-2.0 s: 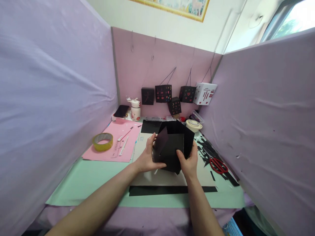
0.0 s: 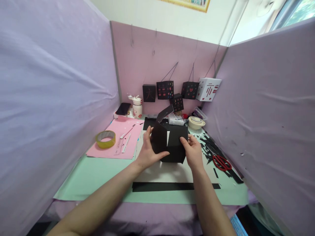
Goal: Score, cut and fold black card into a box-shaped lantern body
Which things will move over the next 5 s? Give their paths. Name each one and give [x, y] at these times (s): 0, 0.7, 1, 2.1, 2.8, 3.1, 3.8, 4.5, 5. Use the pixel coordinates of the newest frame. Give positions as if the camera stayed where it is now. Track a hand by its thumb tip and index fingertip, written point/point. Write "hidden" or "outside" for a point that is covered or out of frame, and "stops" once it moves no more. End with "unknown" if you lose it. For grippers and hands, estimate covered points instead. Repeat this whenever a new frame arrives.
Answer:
black card box template: [170, 143] [168, 141] [167, 141] [158, 153] [162, 162] [163, 162] [167, 155] [168, 158] [167, 157]
left hand: [168, 153]/[149, 127] [168, 143]/[172, 142] [170, 143]/[170, 145] [129, 135]/[125, 130] [154, 159]/[156, 141] [149, 160]/[150, 158] [146, 159]/[158, 157] [140, 142]/[138, 145] [140, 143]/[139, 146]
right hand: [182, 137]/[182, 135] [192, 137]/[193, 134] [193, 136]/[196, 131] [163, 180]/[160, 185] [191, 162]/[190, 157] [193, 165]/[192, 160] [178, 192]/[173, 170] [181, 149]/[180, 145] [182, 150]/[180, 147]

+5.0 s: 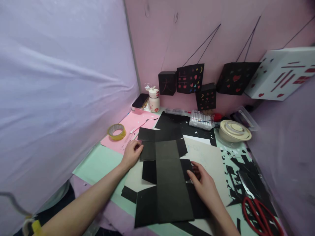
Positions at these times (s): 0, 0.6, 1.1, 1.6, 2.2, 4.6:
black card box template: [168, 172] [161, 167] [174, 160] [168, 153] [177, 153] [177, 153]
left hand: [143, 146]/[141, 148] [150, 140]/[147, 142] [186, 159]/[192, 148] [169, 169]/[170, 159] [179, 168]/[176, 152] [177, 187]/[185, 166]
right hand: [190, 170]/[191, 163] [182, 157]/[187, 163] [180, 206]/[179, 206] [186, 163]/[189, 151] [178, 161]/[185, 150] [136, 133]/[136, 133]

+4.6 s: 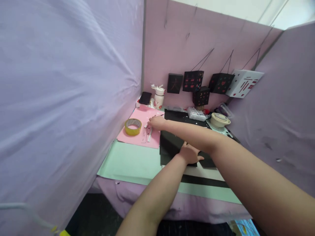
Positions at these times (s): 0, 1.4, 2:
white pen-style craft knife: [150, 134] [243, 170] [224, 162]
left hand: [204, 159]/[205, 142] [208, 161]/[210, 159] [232, 190]/[231, 167]
right hand: [153, 125]/[150, 126] [232, 160]/[230, 151] [219, 160]/[215, 152]

